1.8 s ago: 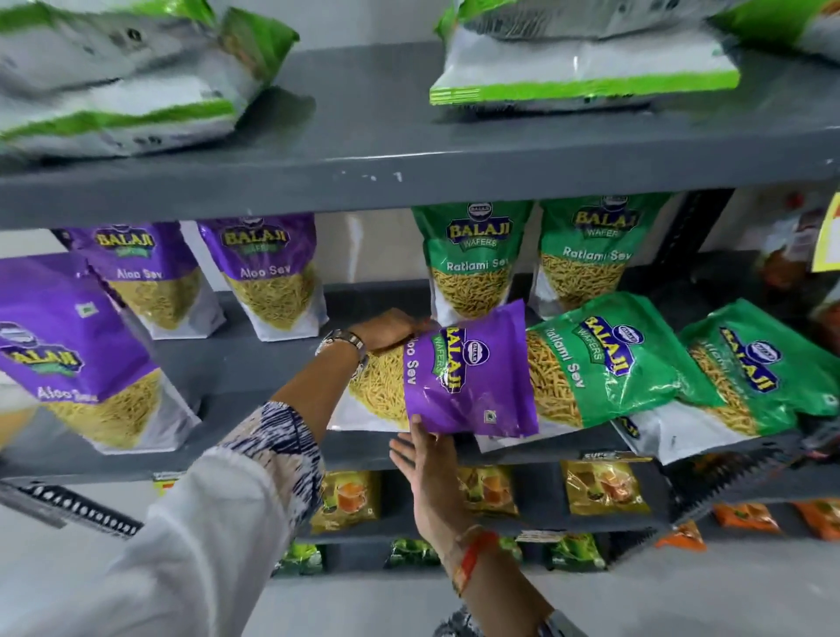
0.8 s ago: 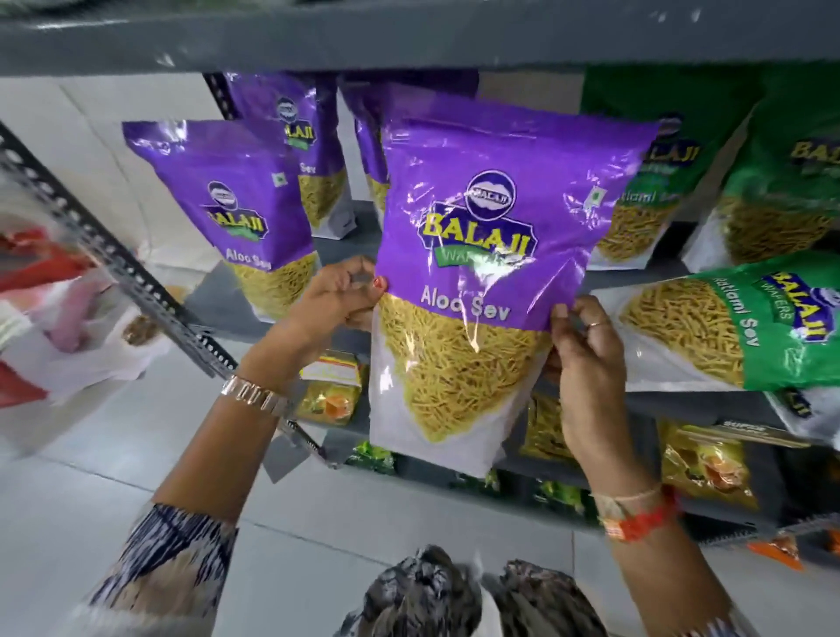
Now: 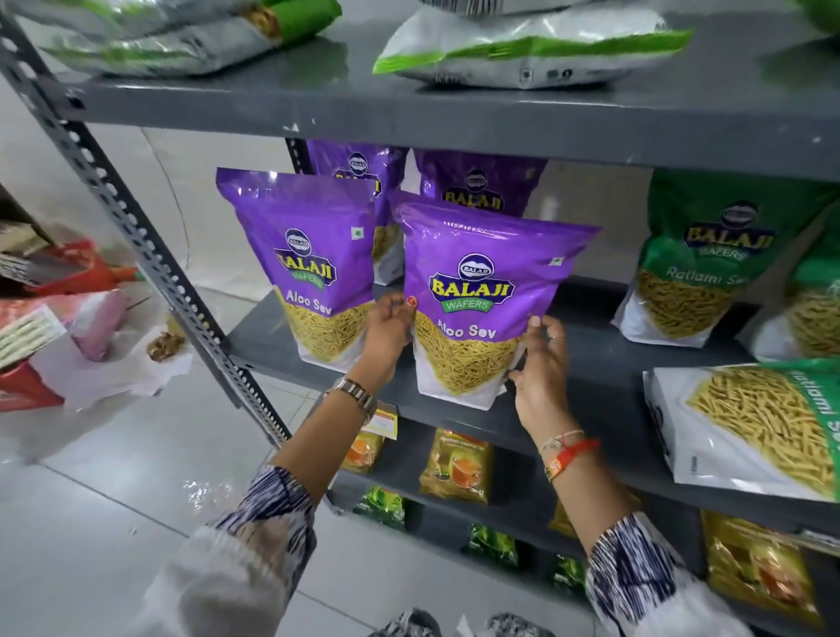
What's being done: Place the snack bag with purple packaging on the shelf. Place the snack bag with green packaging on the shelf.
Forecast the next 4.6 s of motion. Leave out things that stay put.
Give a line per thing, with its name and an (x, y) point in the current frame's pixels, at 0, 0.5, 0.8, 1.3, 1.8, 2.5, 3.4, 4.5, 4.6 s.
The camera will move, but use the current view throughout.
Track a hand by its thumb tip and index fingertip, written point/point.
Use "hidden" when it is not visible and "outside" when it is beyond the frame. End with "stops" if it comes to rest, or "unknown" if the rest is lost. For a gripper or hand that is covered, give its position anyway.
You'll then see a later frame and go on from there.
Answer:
purple Balaji Aloo Sev bag: (472, 305) (456, 311) stops
green Balaji Ratlami Sev bag: (761, 427) (761, 427) (761, 427) (770, 426) (775, 413) (733, 349) stops
left hand: (414, 306)/(417, 307) (516, 374)/(508, 346) (717, 341)/(715, 339) (758, 375)/(737, 386) (689, 398)/(704, 417) (649, 352)/(667, 357) (771, 400)/(797, 423) outside outside
right hand: (533, 315)/(524, 316) (643, 429)/(662, 434) outside outside outside outside outside outside outside

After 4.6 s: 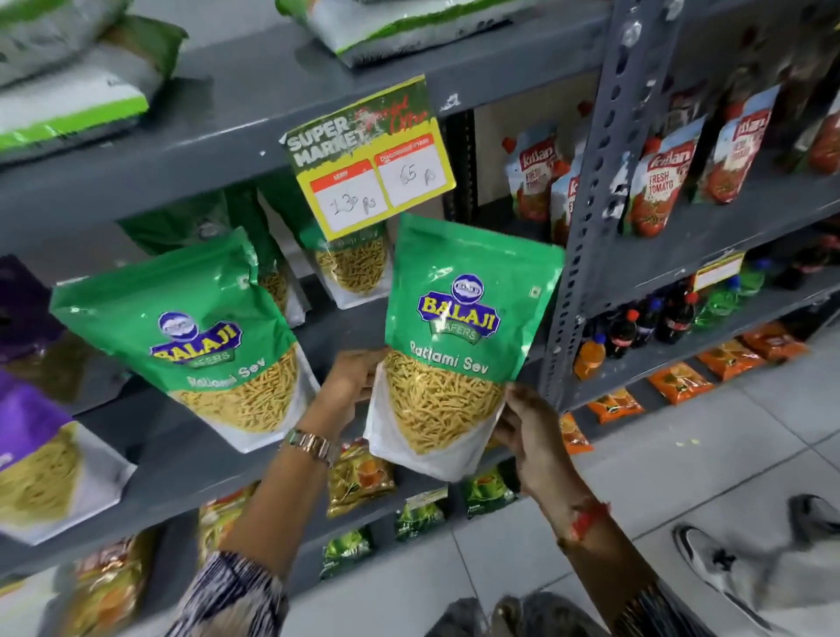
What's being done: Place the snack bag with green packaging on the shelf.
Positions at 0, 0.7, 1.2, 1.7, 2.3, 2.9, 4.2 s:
green Balaji Ratlami Sev bag: (207, 352) (207, 352) (207, 352) (207, 352) (207, 352) (207, 352) (228, 344)
green Balaji Ratlami Sev bag: (453, 344) (432, 346) (382, 298) (383, 300) (384, 298) (381, 292) (394, 317)
left hand: (389, 353)/(400, 360) (346, 385)/(359, 397) (328, 334)/(338, 334) (348, 345)/(340, 342) (334, 371)/(326, 362) (344, 365)/(339, 356) (194, 393)/(207, 380)
right hand: (499, 391)/(489, 389) (505, 374)/(497, 380) (444, 295)/(435, 297) (435, 304)/(423, 296) (437, 328)/(438, 320) (429, 331)/(437, 321) (276, 382)/(292, 358)

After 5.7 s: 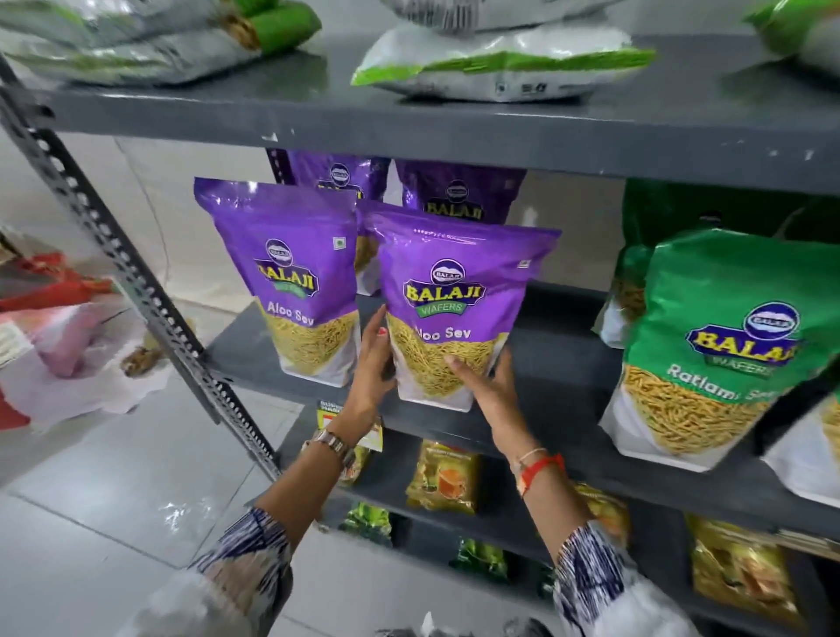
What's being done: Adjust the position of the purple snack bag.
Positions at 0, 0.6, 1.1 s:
left hand: (397, 335)/(393, 305) (273, 344)/(253, 328) (281, 314)/(261, 300)
right hand: (447, 366)/(471, 337) (403, 411)/(426, 392) (321, 356)/(358, 329)

